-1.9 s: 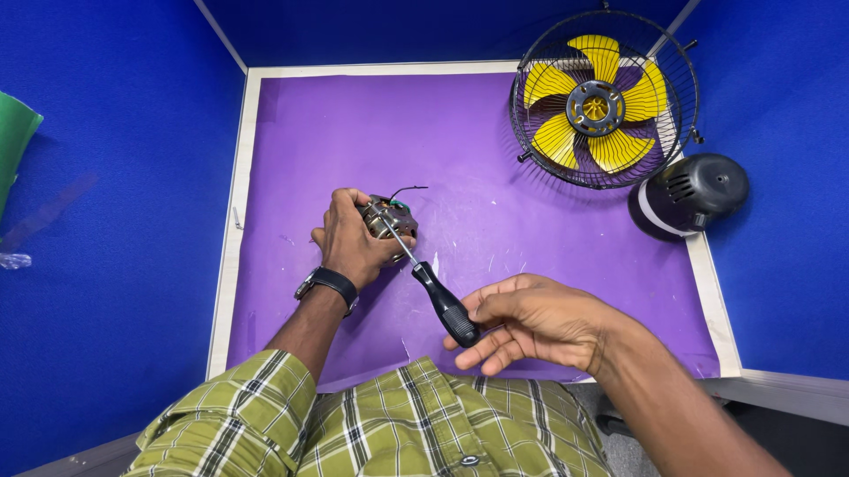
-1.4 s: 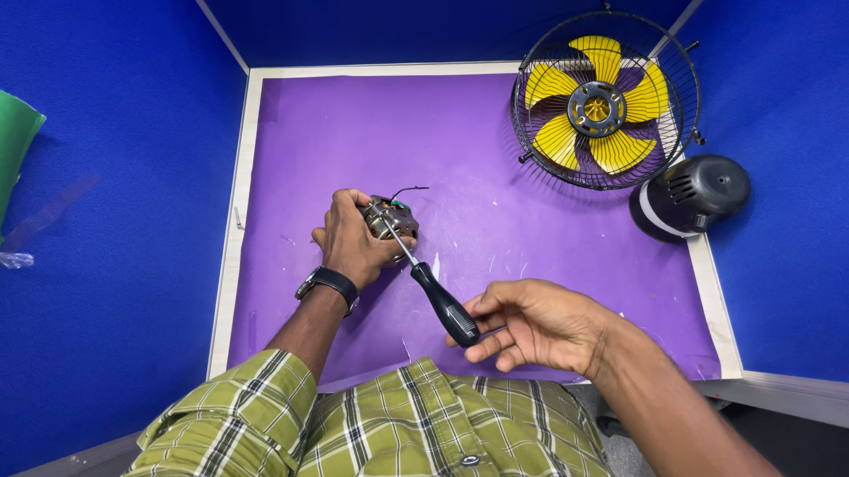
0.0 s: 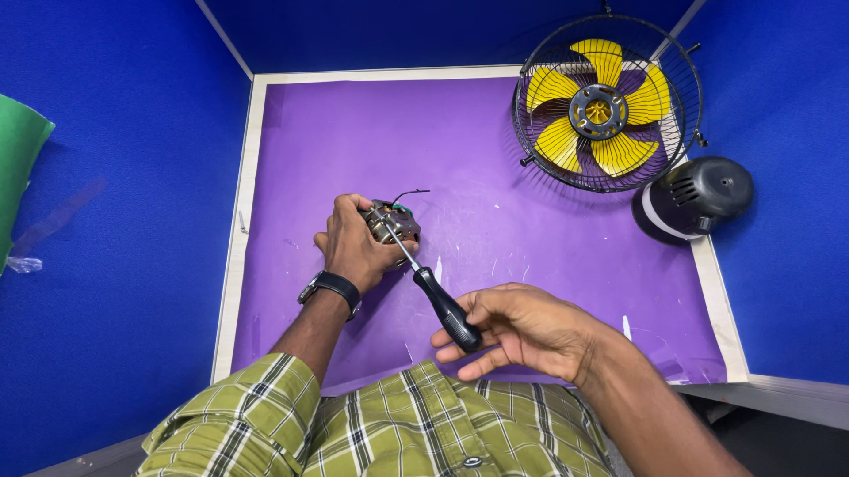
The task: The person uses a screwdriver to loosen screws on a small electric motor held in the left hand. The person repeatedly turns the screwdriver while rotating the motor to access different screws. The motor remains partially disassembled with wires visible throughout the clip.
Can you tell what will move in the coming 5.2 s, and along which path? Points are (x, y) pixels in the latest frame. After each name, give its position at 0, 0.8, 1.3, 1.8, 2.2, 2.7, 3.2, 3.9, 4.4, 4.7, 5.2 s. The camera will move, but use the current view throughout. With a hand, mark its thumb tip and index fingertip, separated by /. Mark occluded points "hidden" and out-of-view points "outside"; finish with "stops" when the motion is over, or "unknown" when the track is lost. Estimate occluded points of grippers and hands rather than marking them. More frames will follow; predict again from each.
black-handled screwdriver: (431, 285) (430, 262) (441, 282) (439, 271) (439, 270) (407, 279) (413, 279) (453, 261) (472, 263) (442, 257) (437, 271)
right hand: (470, 314)/(451, 325) (451, 292)/(450, 299) (443, 300)/(455, 322) (442, 290)/(455, 311) (444, 291)/(464, 309) (443, 324)/(448, 299) (403, 308)/(420, 275) (431, 283)/(449, 255) (470, 282)/(479, 255) (443, 272)/(431, 241) (437, 284)/(425, 249)

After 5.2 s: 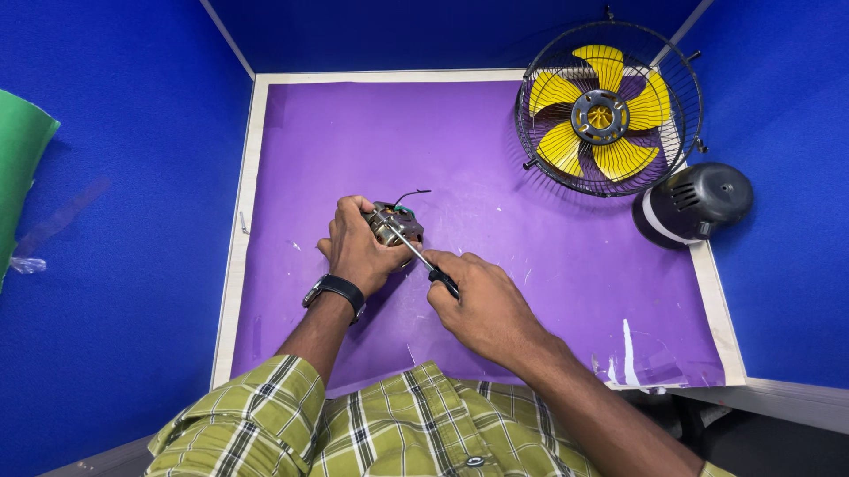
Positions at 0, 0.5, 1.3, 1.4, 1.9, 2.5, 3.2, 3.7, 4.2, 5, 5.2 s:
black-handled screwdriver: (439, 274) (440, 271) (435, 264) (432, 267) (430, 278) (434, 266) (436, 249) (441, 252) (444, 266) (444, 277) (445, 273)
left hand: (419, 251)/(369, 208) (416, 249)/(362, 206) (415, 236)/(413, 257) (412, 238)/(415, 256) (407, 234)/(416, 247) (411, 234)/(409, 254) (409, 237)/(351, 215) (404, 247)/(370, 208) (409, 251)/(371, 209) (404, 256)/(366, 211) (402, 259)/(371, 213)
right hand: (439, 288)/(428, 253) (440, 284)/(428, 247) (425, 275)/(433, 259) (443, 265)/(443, 275) (441, 300)/(445, 321) (449, 301)/(437, 292) (456, 280)/(449, 287) (450, 273)/(454, 281) (463, 288)/(459, 302) (454, 300)/(455, 308) (450, 291)/(457, 308)

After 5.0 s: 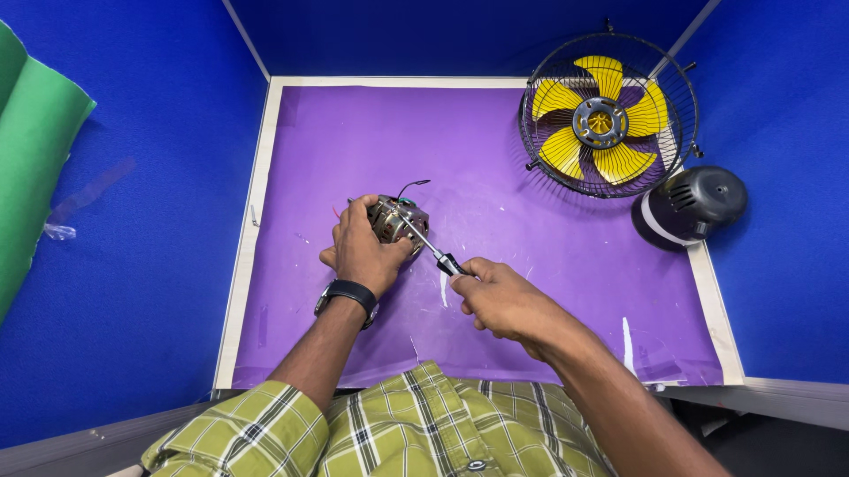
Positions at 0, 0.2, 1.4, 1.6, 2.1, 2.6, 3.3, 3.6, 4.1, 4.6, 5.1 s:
right hand: (457, 286)/(457, 296) (453, 277)/(459, 294) (463, 286)/(453, 262) (463, 283)/(455, 259) (448, 284)/(448, 295) (457, 292)/(461, 300) (443, 295)/(444, 310) (444, 300)/(447, 315) (467, 300)/(468, 278) (466, 300)/(471, 261) (437, 287)/(447, 302)

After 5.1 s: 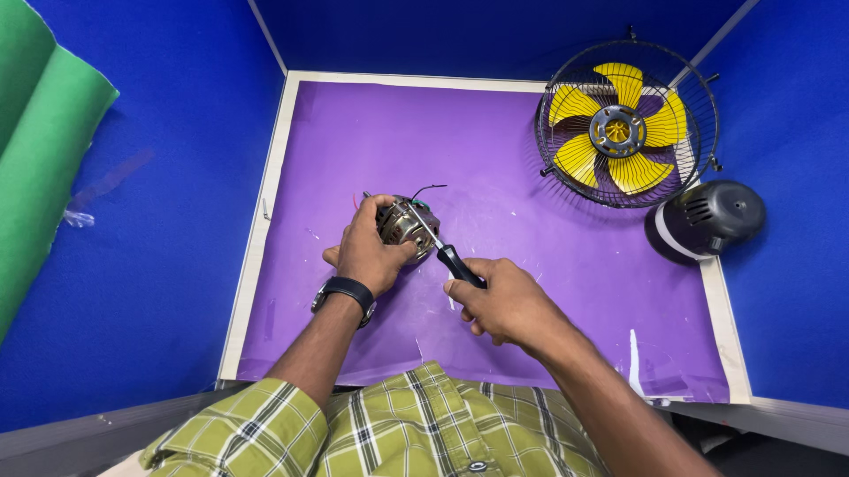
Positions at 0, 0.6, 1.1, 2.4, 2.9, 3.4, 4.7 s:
right hand: (448, 288)/(458, 303) (462, 301)/(472, 302) (477, 284)/(471, 310) (486, 306)/(484, 288) (453, 273)/(467, 271) (455, 259)/(463, 252) (445, 250)/(446, 268)

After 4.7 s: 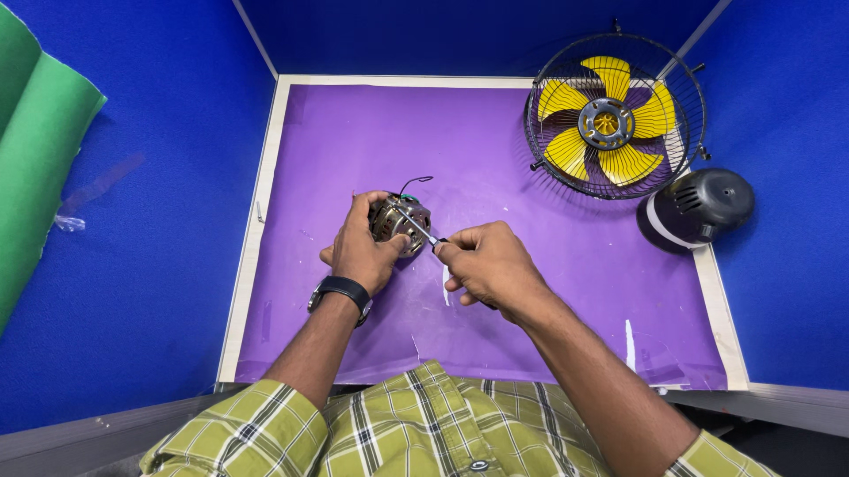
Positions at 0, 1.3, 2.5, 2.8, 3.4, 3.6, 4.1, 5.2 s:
black-handled screwdriver: (443, 249) (445, 253) (443, 251) (445, 250) (437, 258) (435, 262) (427, 260) (439, 254)
left hand: (407, 245)/(384, 203) (412, 223)/(399, 263) (404, 233)/(387, 205) stops
right hand: (437, 249)/(438, 267) (434, 264)/(449, 269) (439, 267)/(448, 280) (470, 273)/(461, 284) (432, 277)/(445, 292) (456, 279)/(450, 291) (407, 309)/(438, 301) (427, 251)/(438, 276)

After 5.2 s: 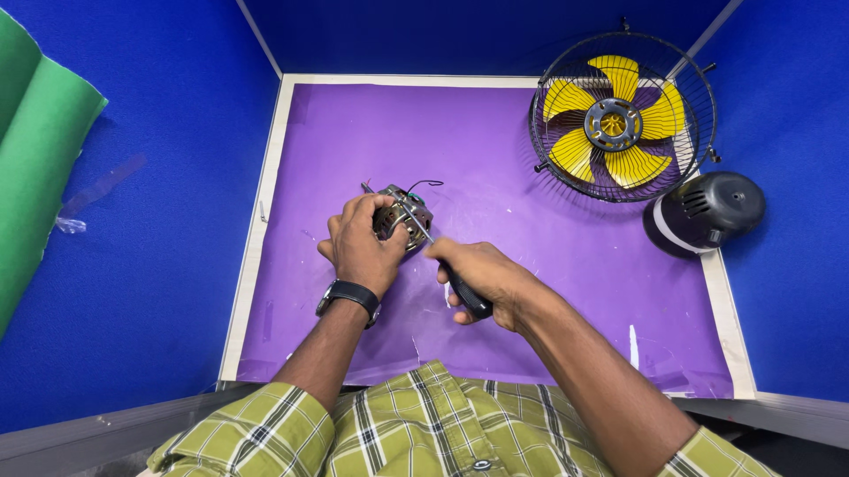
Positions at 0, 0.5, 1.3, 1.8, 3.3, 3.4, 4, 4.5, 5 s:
left hand: (403, 235)/(390, 204) (402, 233)/(389, 205) (408, 211)/(386, 212) (407, 212)/(388, 213) (415, 219)/(385, 213) (415, 219)/(385, 214) (411, 218)/(385, 213) (410, 223)/(384, 212) (407, 224)/(386, 211)
right hand: (429, 251)/(439, 276) (425, 259)/(447, 268) (423, 258)/(445, 267) (463, 256)/(441, 302) (452, 302)/(460, 303) (453, 298)/(459, 299) (454, 305)/(469, 303) (482, 277)/(479, 288) (445, 286)/(463, 298)

